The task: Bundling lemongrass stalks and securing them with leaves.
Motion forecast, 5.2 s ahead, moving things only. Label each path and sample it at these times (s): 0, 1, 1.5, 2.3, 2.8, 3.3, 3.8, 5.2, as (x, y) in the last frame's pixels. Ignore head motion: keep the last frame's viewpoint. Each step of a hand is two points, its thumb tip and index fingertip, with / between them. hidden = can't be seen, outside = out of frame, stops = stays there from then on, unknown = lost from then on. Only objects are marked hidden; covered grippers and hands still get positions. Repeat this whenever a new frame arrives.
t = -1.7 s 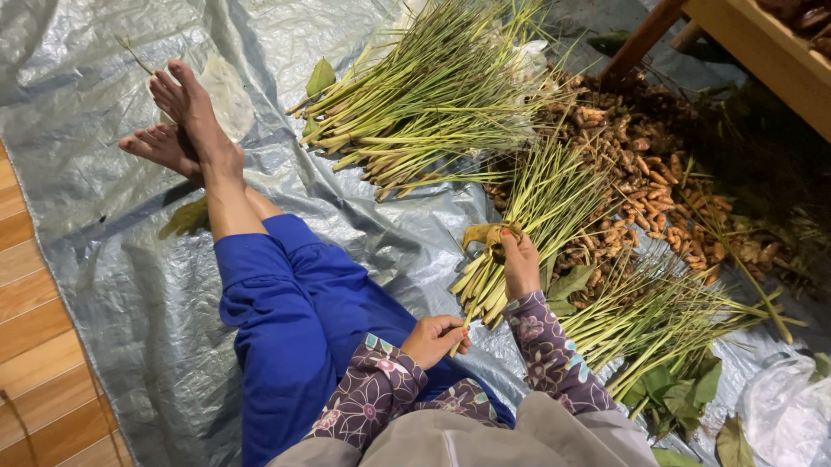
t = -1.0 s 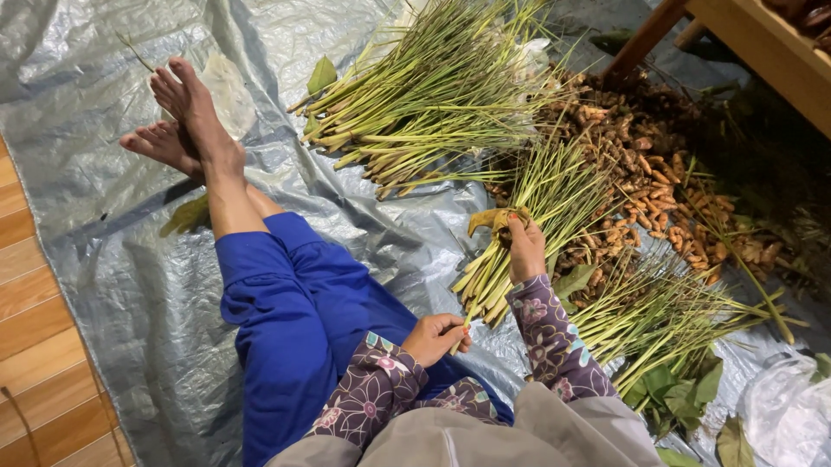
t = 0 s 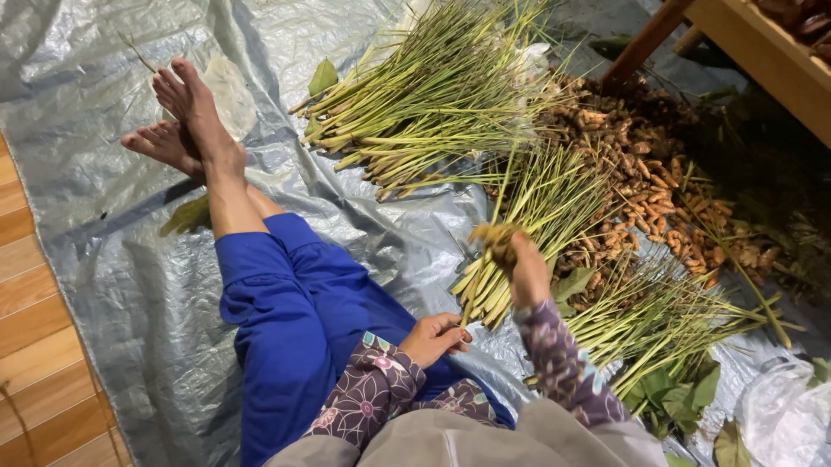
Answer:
single lemongrass stalk: (491, 240) (498, 245) (499, 250) (470, 242) (482, 243) (497, 251) (491, 251) (490, 262)
crumpled yellow-brown rag: (497, 240) (464, 292) (480, 264) (461, 300) (454, 306) (474, 274) (466, 282) (484, 251)
right hand: (516, 237)/(511, 236) (476, 287)/(471, 285) (493, 256)/(488, 254) (464, 292)/(463, 290) (464, 303)/(459, 302) (487, 268)/(481, 266) (475, 277)/(471, 272) (492, 242)/(487, 239)

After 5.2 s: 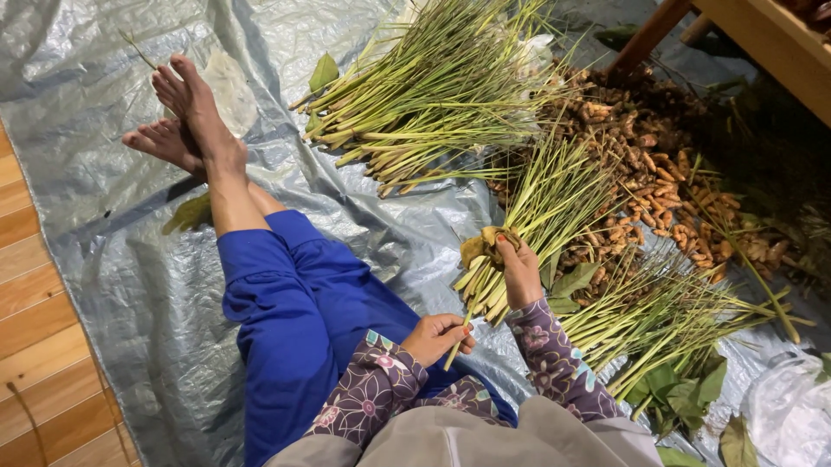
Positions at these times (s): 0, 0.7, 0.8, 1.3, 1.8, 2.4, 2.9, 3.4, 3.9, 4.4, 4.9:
single lemongrass stalk: (495, 257) (499, 256) (499, 257) (500, 256) (500, 255) (475, 253) (479, 251) (482, 252) (486, 254) stops
crumpled yellow-brown rag: (488, 246) (500, 221) (504, 218) (520, 199) (526, 193) (458, 306) (461, 293) (468, 278) (476, 256) (487, 238) (491, 229)
right hand: (496, 238)/(491, 234) (510, 217)/(507, 212) (516, 213)/(514, 208) (532, 195)/(532, 189) (540, 197)/(537, 188) (459, 307)/(453, 317) (461, 296)/(459, 295) (470, 275)/(469, 270) (482, 250)/(482, 250) (492, 232)/(493, 229) (497, 223)/(499, 219)

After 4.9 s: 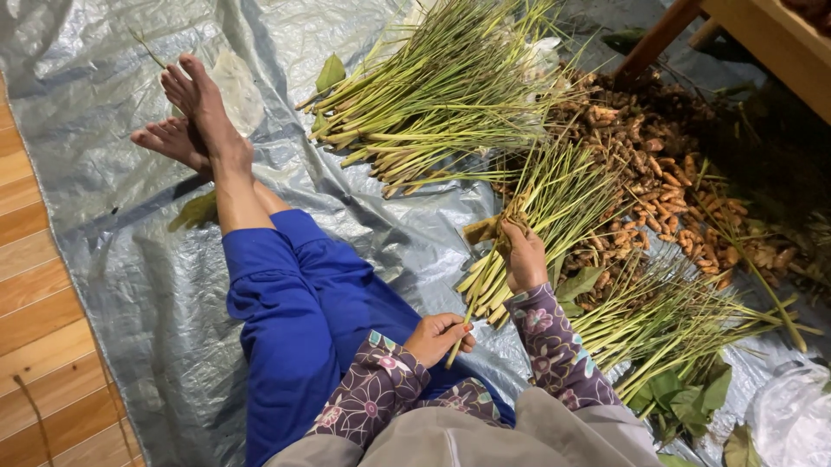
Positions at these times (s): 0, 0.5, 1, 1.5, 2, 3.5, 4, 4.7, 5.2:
single lemongrass stalk: (495, 257) (501, 259) (504, 258) (505, 258) (481, 246) (486, 248) (500, 250) stops
crumpled yellow-brown rag: (496, 230) (513, 212) (527, 195) (546, 183) (487, 281) (463, 299) (480, 284) (473, 292) (483, 280)
left hand: (468, 328)/(472, 328) (470, 330)/(474, 332) (469, 331)/(473, 334) (468, 329)/(473, 331) (466, 309)/(472, 313) (468, 317)/(471, 315) (470, 330)/(473, 327) (472, 324)/(477, 320) (473, 332)/(478, 326)
right hand: (503, 224)/(505, 220) (522, 207)/(525, 206) (538, 189)/(544, 186) (562, 180)/(568, 173) (510, 272)/(492, 282) (471, 293)/(468, 300) (488, 273)/(484, 272) (478, 279)/(473, 281) (493, 271)/(487, 269)

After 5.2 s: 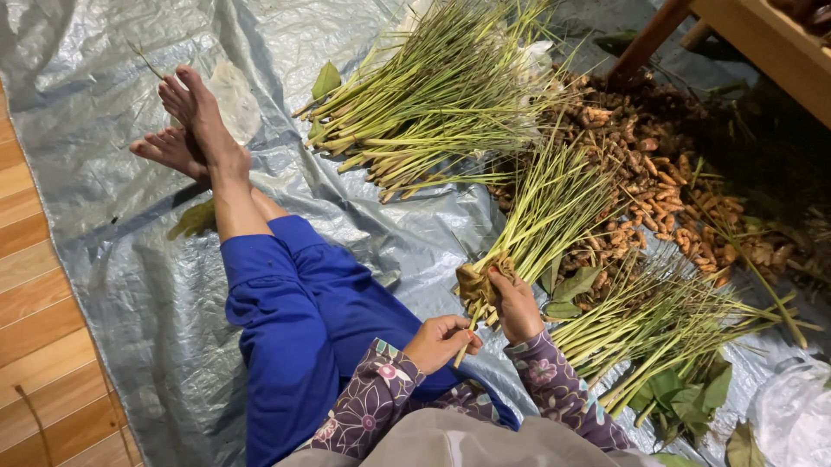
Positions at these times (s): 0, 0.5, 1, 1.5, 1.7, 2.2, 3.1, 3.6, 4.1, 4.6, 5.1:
crumpled yellow-brown rag: (480, 282) (473, 282) (484, 258) (492, 244) (493, 240) (498, 228) (521, 199) (528, 188) (539, 176) (560, 153) (639, 163)
right hand: (490, 272)/(484, 271) (477, 270)/(473, 269) (488, 251)/(485, 251) (501, 234)/(496, 234) (502, 229)/(497, 230) (504, 216)/(503, 217) (532, 186)/(528, 188) (541, 178)/(539, 178) (550, 168)/(550, 169) (571, 148)/(575, 145) (644, 159)/(651, 155)

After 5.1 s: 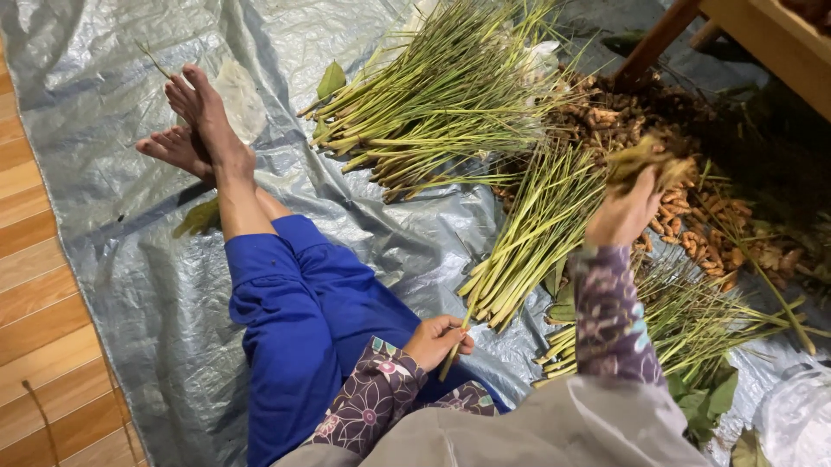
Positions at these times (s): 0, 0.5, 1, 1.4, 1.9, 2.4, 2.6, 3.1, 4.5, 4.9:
single lemongrass stalk: (491, 265) (480, 253) (495, 255) (495, 261) (502, 270) stops
crumpled yellow-brown rag: (645, 166) (462, 310) (472, 294) (483, 281) (498, 264) (510, 253) (509, 247) (512, 237) (574, 163) (592, 144)
left hand: (463, 331)/(469, 328) (462, 310)/(469, 305) (469, 320)/(474, 316) (472, 327)/(474, 325) (473, 335)/(476, 333) (472, 337)/(475, 335) (472, 338)/(474, 336) (468, 339)/(471, 336) (465, 338)/(466, 342) (466, 336)/(465, 342)
right hand: (651, 162)/(658, 158) (464, 303)/(457, 303) (475, 290)/(473, 294) (483, 274)/(482, 270) (505, 257)/(504, 256) (516, 242)/(516, 243) (515, 239)/(515, 238) (518, 229)/(519, 228) (585, 157)/(583, 160) (600, 136)/(607, 142)

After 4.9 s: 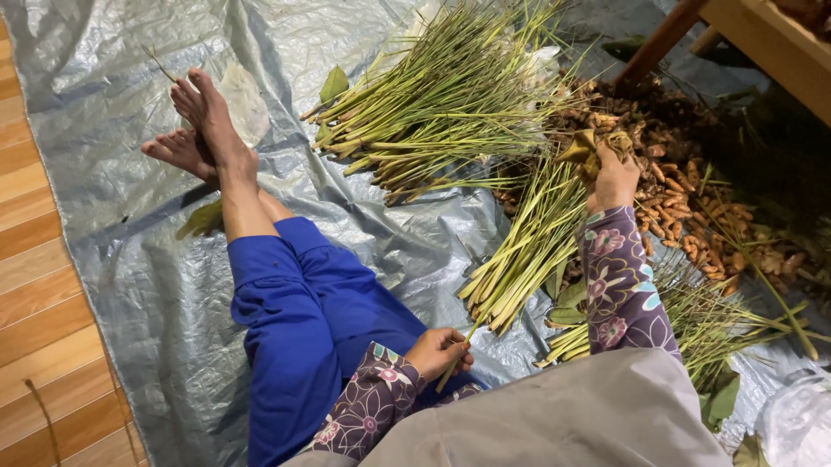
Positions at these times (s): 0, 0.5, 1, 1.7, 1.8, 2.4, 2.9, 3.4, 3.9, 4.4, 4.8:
single lemongrass stalk: (512, 278) (509, 276) (485, 259) (499, 259) (499, 257) (492, 251) (507, 252) (488, 250) (487, 247) (503, 253) (507, 254)
crumpled yellow-brown rag: (595, 150) (642, 133) (518, 258) (485, 280) (480, 290) (464, 306) (485, 276) (462, 310) (464, 310) (482, 293) (485, 292)
left hand: (468, 343)/(467, 348) (469, 342)/(468, 348) (466, 323)/(468, 323) (469, 337)/(471, 333) (467, 331)/(469, 328) (464, 328)/(469, 328) (464, 337)/(467, 331) (459, 324)/(467, 326) (463, 333)/(467, 341) (470, 340)/(473, 349) (470, 340)/(475, 343)
right hand: (603, 143)/(610, 149) (644, 131)/(644, 121) (538, 260)/(521, 253) (494, 276)/(490, 270) (484, 285)/(479, 280) (472, 300)/(468, 308) (497, 260)/(494, 264) (469, 311)/(462, 317) (469, 304)/(462, 314) (483, 282)/(479, 285) (488, 282)/(484, 283)

